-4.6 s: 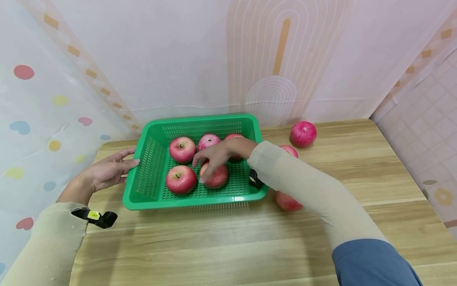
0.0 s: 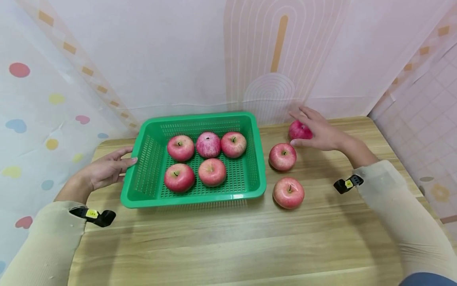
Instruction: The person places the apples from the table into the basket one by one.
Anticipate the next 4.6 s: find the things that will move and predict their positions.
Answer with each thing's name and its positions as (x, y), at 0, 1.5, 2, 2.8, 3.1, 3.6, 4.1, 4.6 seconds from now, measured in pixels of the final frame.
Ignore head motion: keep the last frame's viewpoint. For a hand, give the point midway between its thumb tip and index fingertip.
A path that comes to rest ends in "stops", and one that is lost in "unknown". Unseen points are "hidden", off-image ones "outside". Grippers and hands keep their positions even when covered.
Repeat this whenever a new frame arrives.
deep pink apple: (301, 133) (301, 133) (301, 132) (302, 131) (302, 130) (303, 128) (304, 125) (307, 122)
right hand: (280, 128) (288, 120) (284, 123) (284, 124) (284, 124) (285, 121) (285, 118) (287, 115)

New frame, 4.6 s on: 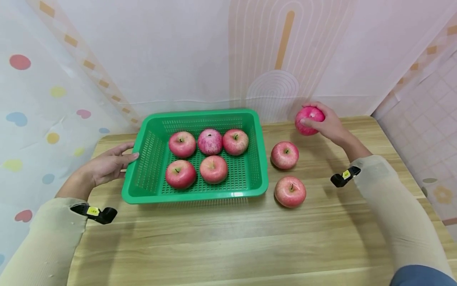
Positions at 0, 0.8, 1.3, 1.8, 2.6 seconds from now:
deep pink apple: (310, 121) (305, 120) (294, 123) (277, 125) (257, 131)
right hand: (290, 114) (285, 114) (274, 117) (257, 121) (236, 130)

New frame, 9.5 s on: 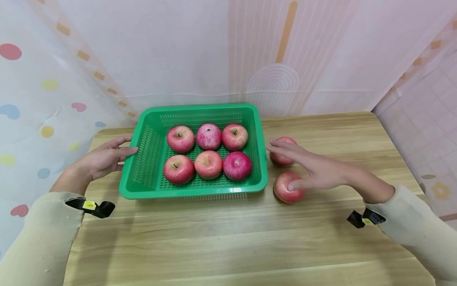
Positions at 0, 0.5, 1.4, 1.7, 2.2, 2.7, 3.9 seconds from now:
light red apple: (289, 188) (289, 188) (289, 188) (289, 187) (289, 187) (289, 187) (296, 172)
right hand: (266, 167) (279, 180) (270, 188) (269, 189) (269, 189) (269, 188) (274, 171)

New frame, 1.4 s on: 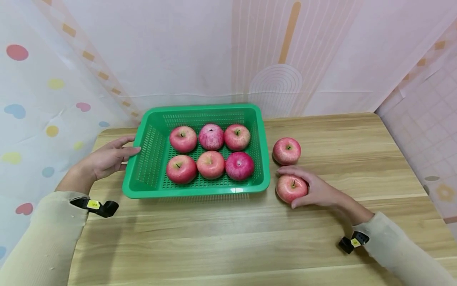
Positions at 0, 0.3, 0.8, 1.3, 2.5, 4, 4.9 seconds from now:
light red apple: (292, 188) (292, 188) (291, 187) (291, 188) (298, 172) (287, 135) (268, 118)
right hand: (272, 188) (271, 190) (271, 189) (271, 188) (277, 171) (266, 132) (245, 116)

